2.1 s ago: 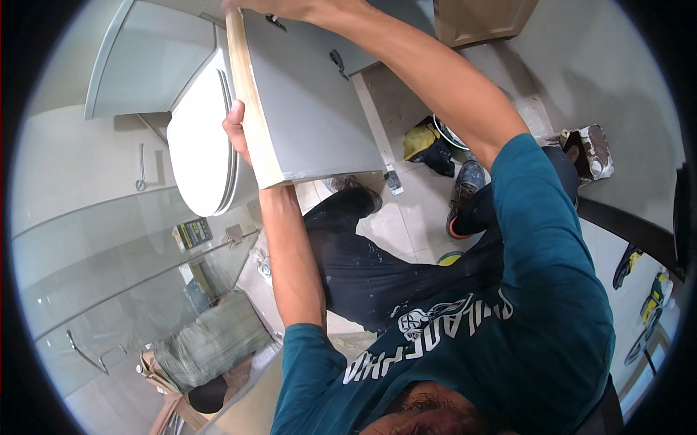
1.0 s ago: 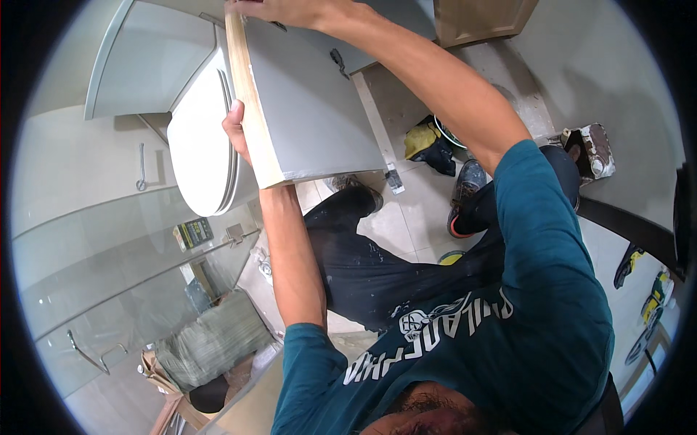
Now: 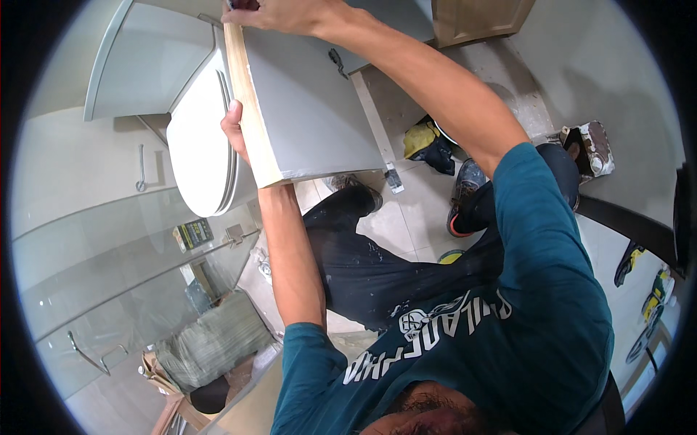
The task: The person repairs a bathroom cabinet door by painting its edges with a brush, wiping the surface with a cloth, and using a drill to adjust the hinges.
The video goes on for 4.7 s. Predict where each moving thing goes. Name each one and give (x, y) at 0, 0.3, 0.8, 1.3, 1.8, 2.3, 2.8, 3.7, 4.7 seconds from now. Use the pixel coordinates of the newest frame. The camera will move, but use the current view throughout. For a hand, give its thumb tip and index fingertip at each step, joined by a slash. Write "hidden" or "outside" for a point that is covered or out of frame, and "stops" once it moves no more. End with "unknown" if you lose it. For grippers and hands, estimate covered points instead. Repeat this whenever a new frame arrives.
thin blue-handled paintbrush: hidden hidden hidden (227, 8) (432, 22) (480, 58) (486, 65) (483, 74) (482, 60)
right hand: (228, 11)/(241, 4) (231, 12)/(245, 5) (233, 11)/(249, 3) (235, 17)/(248, 11) (431, 18)/(434, 16) (476, 72)/(476, 68) (482, 74)/(484, 72) (481, 80)/(481, 78) (478, 68)/(480, 63)

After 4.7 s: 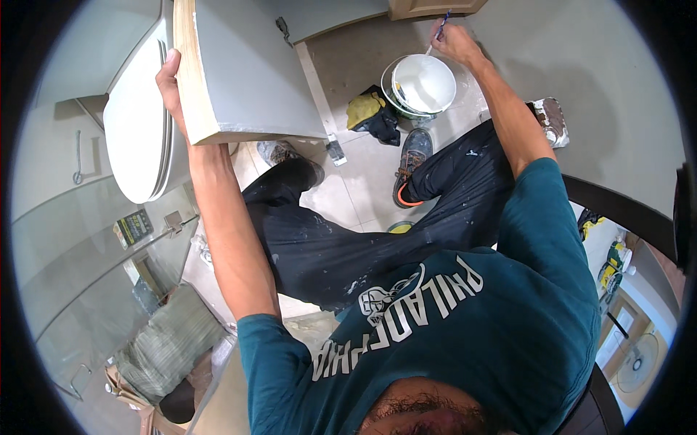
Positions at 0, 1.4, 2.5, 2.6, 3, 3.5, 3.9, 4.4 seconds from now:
thin blue-handled paintbrush: (439, 32) outside outside outside outside hidden hidden hidden
right hand: (434, 39)/(436, 34) outside outside outside outside outside outside outside

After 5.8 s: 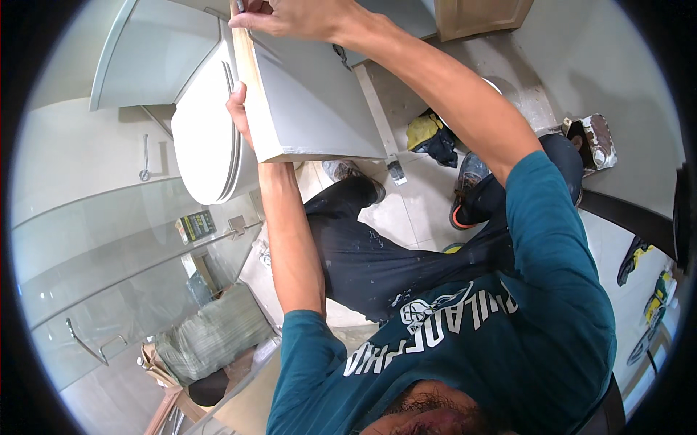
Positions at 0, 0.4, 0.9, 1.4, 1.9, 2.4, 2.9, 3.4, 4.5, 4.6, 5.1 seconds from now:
thin blue-handled paintbrush: (241, 8) (241, 7) (240, 12) (240, 8) (236, 15) (237, 17) (247, 6) (440, 45) (499, 110) (456, 128) (398, 108)
left hand: (235, 88)/(264, 67) (234, 91)/(262, 69) (236, 88)/(264, 65) (234, 91)/(261, 66) (237, 87)/(265, 63) (233, 90)/(261, 66) (235, 89)/(261, 65) (231, 92)/(262, 69) (467, 149)/(442, 97) (477, 152)/(466, 104) (418, 122)/(419, 142)
right hand: (240, 15)/(250, 1) (238, 15)/(252, 3) (243, 22)/(254, 9) (240, 23)/(251, 8) (242, 29)/(253, 17) (239, 30)/(249, 17) (242, 10)/outside (416, 39)/(412, 43) (513, 110)/(504, 108) (474, 135)/(457, 134) (420, 172)/(427, 166)

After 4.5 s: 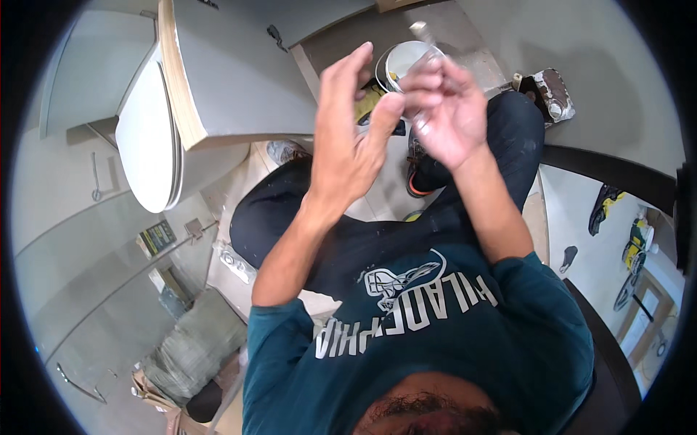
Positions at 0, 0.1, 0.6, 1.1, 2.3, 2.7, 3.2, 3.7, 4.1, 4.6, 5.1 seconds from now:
thin blue-handled paintbrush: (436, 60) (388, 82) (320, 68) (337, 68) (100, 211) (153, 138) (149, 125) (147, 122) stops
black and yellow cloth: (396, 126) (396, 126) (396, 126) (378, 130) (347, 22) (202, 2) outside (199, 5) (201, 15) (202, 42) (231, 114)
left hand: (401, 98)/(370, 52) (413, 101)/(397, 55) (342, 77)/(349, 101) (354, 64)/(370, 80) (77, 169)/(100, 131) (143, 111)/(168, 92) (147, 98)/(176, 74) stops
right hand: (452, 58)/(440, 56) (411, 88)/(392, 89) (367, 145)/(374, 137) (388, 127)/(392, 118) outside outside outside outside (183, 4)/(181, 2) (190, 33)/(183, 29) (223, 121)/(212, 107)

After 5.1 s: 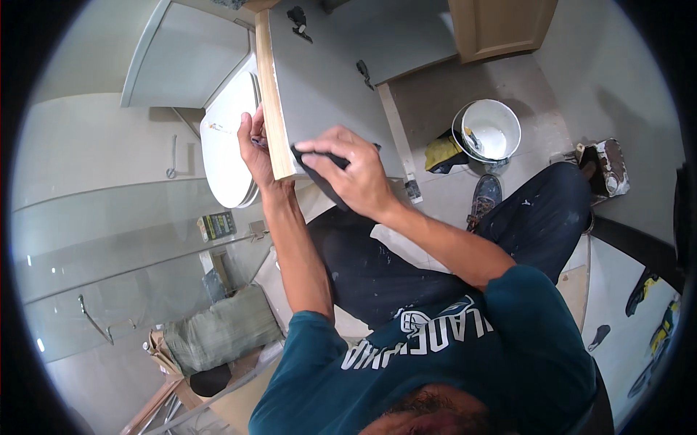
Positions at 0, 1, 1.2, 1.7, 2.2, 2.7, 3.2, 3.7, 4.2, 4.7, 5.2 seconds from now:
thin blue-handled paintbrush: (240, 134) (414, 195) (412, 196) (439, 195) (574, 74) (279, 16) (268, 51) (258, 57) (258, 58) (262, 59) (268, 60)
black and yellow cloth: (325, 174) (463, 194) (462, 184) (465, 182) (428, 242) (262, 193) (306, 187) stops
left hand: (239, 116)/(270, 98) (418, 172)/(444, 193) (416, 169)/(446, 174) (426, 161)/(460, 153) (417, 236)/(400, 213) (223, 168)/(229, 170) (255, 129)/(278, 120) stops
right hand: (312, 161)/(304, 147) (480, 151)/(476, 144) (484, 153)/(484, 147) (457, 211)/(458, 191) (565, 79)/(567, 67) outside (260, 25)/(269, 13) (251, 53)/(255, 39) (251, 52)/(253, 39) (252, 49)/(256, 35) (256, 42)/(262, 29)

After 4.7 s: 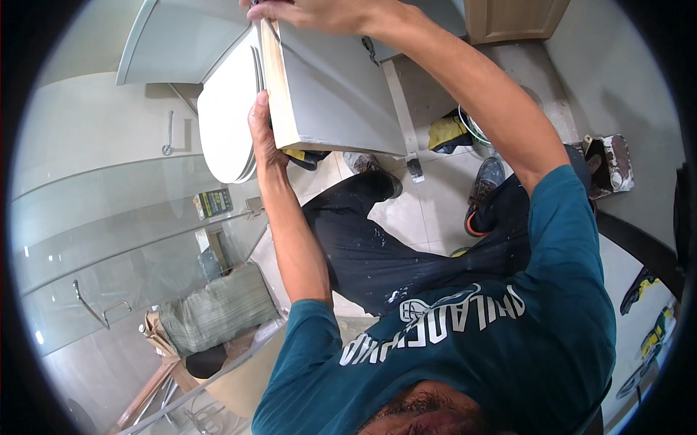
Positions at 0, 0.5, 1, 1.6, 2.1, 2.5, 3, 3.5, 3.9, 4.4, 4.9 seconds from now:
thin blue-handled paintbrush: (268, 22) (274, 22) (271, 20) (273, 18) (277, 9) (275, 9) (274, 8) hidden hidden hidden hidden
right hand: (257, 10)/outside (262, 3)/outside (260, 3)/outside outside outside outside outside outside stops

